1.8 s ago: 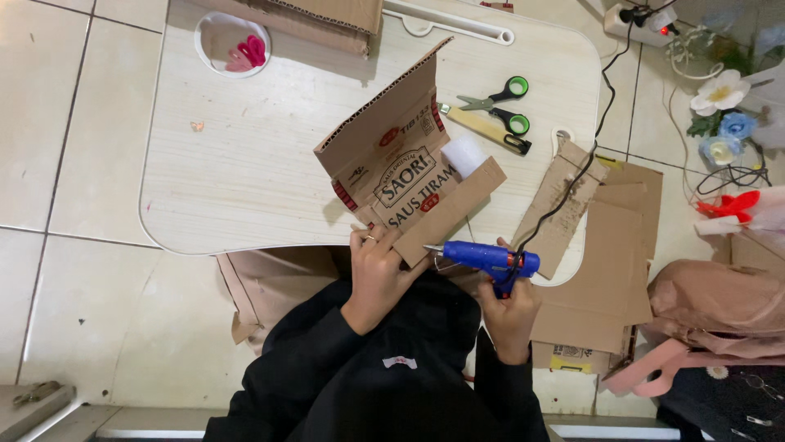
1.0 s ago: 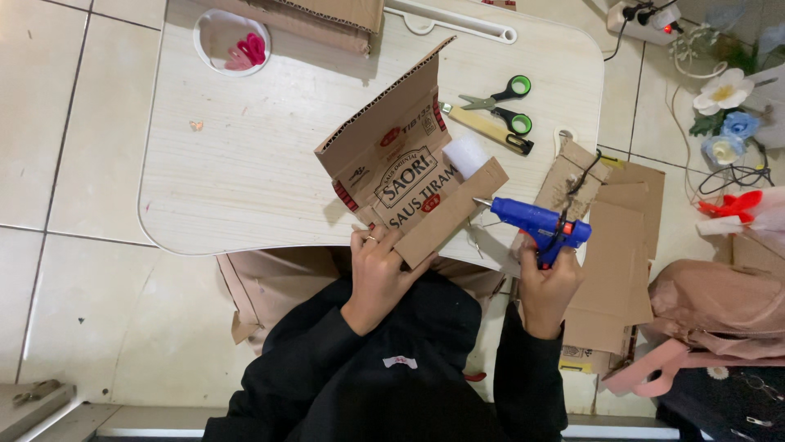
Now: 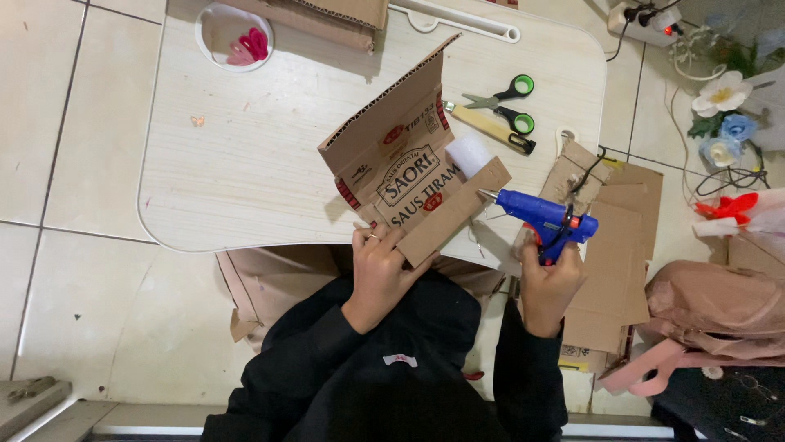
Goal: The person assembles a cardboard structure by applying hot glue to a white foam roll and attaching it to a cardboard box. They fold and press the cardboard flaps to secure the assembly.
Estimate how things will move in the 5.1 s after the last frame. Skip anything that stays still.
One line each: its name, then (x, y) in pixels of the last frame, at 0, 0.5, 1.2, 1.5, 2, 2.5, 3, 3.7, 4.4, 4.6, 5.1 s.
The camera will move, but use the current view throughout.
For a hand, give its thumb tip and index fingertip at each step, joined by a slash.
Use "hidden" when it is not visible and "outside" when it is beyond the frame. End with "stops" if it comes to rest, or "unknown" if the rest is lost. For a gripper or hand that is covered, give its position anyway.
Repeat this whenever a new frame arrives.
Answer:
blue hot glue gun: (547, 219) (545, 218) (514, 240) (515, 240) (494, 256) (487, 256) (487, 256) (488, 251) (478, 244) (477, 241) (495, 241)
right hand: (534, 239)/(551, 246) (535, 240)/(548, 251) (508, 259)/(519, 273) (509, 257)/(519, 274) (487, 271)/(505, 287) (484, 270)/(498, 289) (481, 268)/(494, 281) (477, 263)/(497, 276) (488, 265)/(502, 273) (491, 265)/(504, 272) (497, 268)/(519, 277)

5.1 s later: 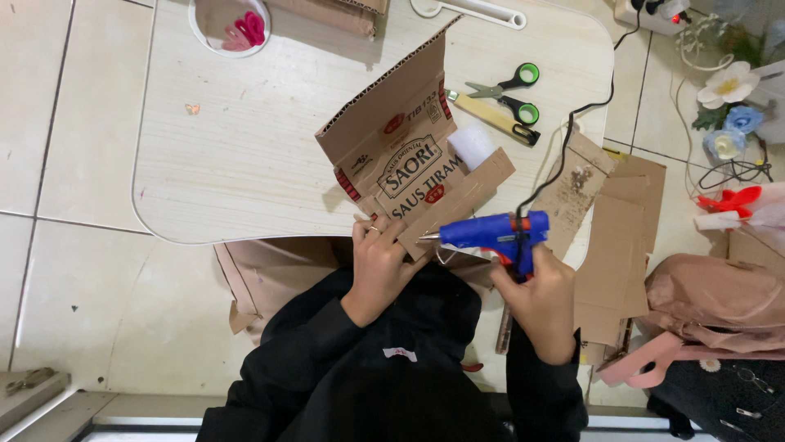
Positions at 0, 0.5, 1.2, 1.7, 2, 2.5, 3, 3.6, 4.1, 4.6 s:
printed cardboard box: (411, 153) (411, 153) (412, 153) (411, 154) (397, 149) (390, 145) (392, 143) (404, 168) (413, 157) (421, 153)
blue hot glue gun: (498, 235) (523, 219) (521, 209) (593, 212) (600, 186) (565, 199) (574, 201) (574, 201) (570, 197) (583, 232)
white foam roll: (471, 145) (472, 144) (473, 144) (472, 146) (464, 168) (453, 173) (447, 191) (413, 240) (415, 232) (417, 226)
left hand: (436, 242)/(415, 248) (438, 245)/(417, 246) (439, 244)/(417, 244) (437, 247)/(416, 245) (388, 246)/(369, 240) (362, 249)/(338, 217) (333, 236)/(311, 235) (380, 277)/(352, 263) (402, 254)/(413, 251) (406, 244)/(443, 233)
right hand: (499, 262)/(522, 272) (516, 244)/(536, 255) (519, 235)/(542, 246) (546, 234)/(575, 234) (576, 201)/(601, 201) (539, 226)/(586, 201) (489, 164)/(518, 95) (465, 195)/(469, 181) (541, 215)/(595, 212) (556, 243)/(600, 234)

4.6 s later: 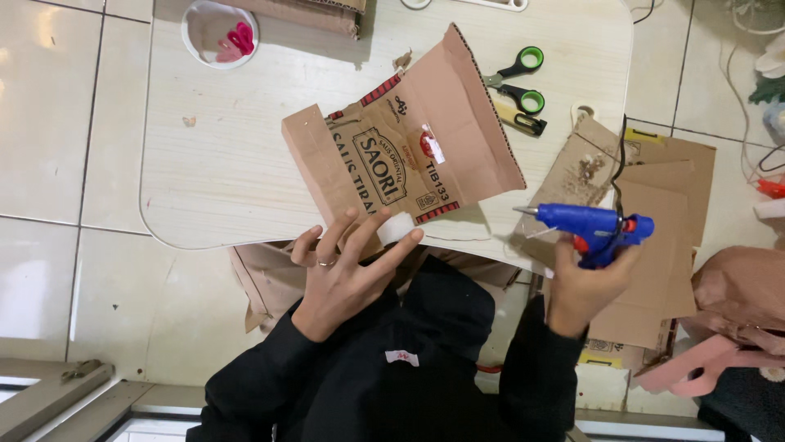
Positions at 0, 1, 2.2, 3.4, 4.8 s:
blue hot glue gun: (594, 227) (473, 240) (474, 231) stops
white foam roll: (395, 228) (404, 227) (409, 222) stops
left hand: (386, 247)/(420, 235) (390, 239)/(412, 185) (398, 228)/(405, 184) stops
right hand: (564, 240)/(611, 229) (468, 263)/(478, 260) (471, 259)/(492, 244) (472, 253)/(480, 251) (464, 255)/(495, 241)

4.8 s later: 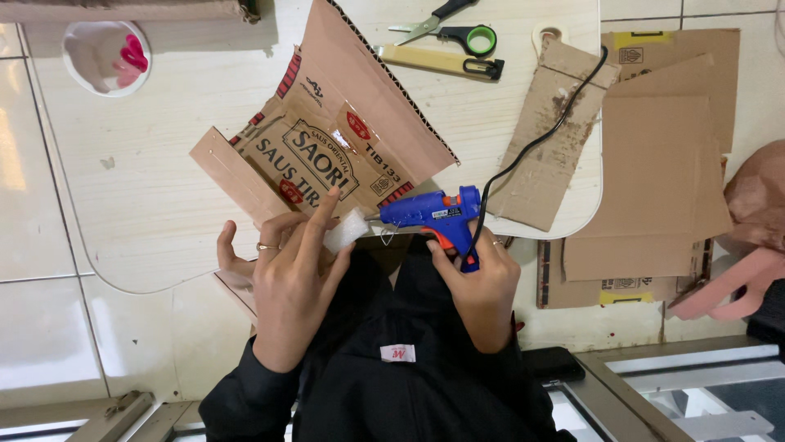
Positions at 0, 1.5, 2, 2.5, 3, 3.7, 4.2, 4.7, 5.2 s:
printed cardboard box: (321, 147) (308, 148) (316, 146) (279, 174) (291, 156) (266, 153) (258, 160) (256, 166) (253, 172)
blue hot glue gun: (434, 214) (529, 174) (522, 178) stops
white foam roll: (346, 230) (338, 236) (340, 237) (318, 236) (299, 236) hidden hidden hidden hidden
left hand: (348, 238)/(330, 191) (340, 249)/(325, 204) (337, 246)/(327, 205) (333, 241)/(321, 210) (313, 261)/(131, 246) (318, 237)/(202, 220) (211, 314)/(174, 179) (243, 217)/(179, 170) (251, 221)/(133, 205)
right hand: (430, 245)/(462, 222) (507, 205)/(561, 177) (395, 215)/(420, 163) (382, 225)/(370, 189) (384, 230)/(384, 202) (346, 247)/(346, 210) (325, 241)/(325, 228) (298, 252)/(301, 241) (291, 251)/(292, 180)

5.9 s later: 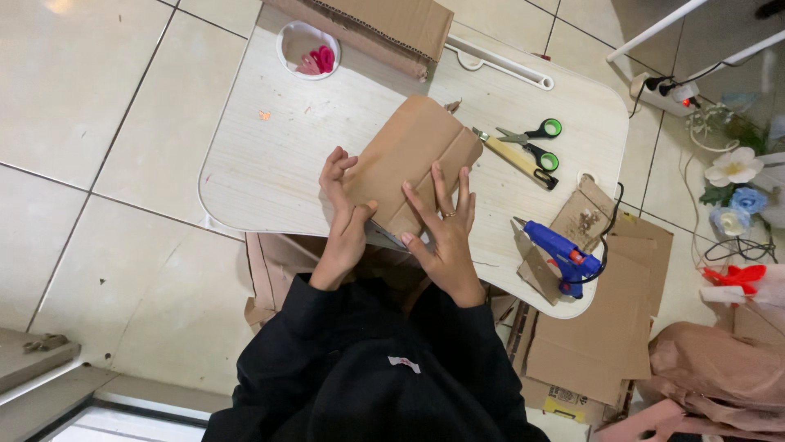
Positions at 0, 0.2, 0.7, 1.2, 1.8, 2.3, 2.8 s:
printed cardboard box: (412, 169) (413, 169) (412, 169) (416, 165) (414, 164) (416, 185) (423, 199)
left hand: (368, 204)/(353, 159) (371, 205)/(364, 163) (377, 215)/(393, 188) (376, 218)/(387, 195) (369, 218)/(382, 204) (369, 221)/(380, 208) (419, 218)/(406, 167)
right hand: (400, 233)/(403, 184) (399, 232)/(399, 189) (379, 239)/(387, 198) (376, 228)/(383, 201) (377, 227)/(380, 207) (434, 143)/(455, 127) (436, 166)/(450, 168)

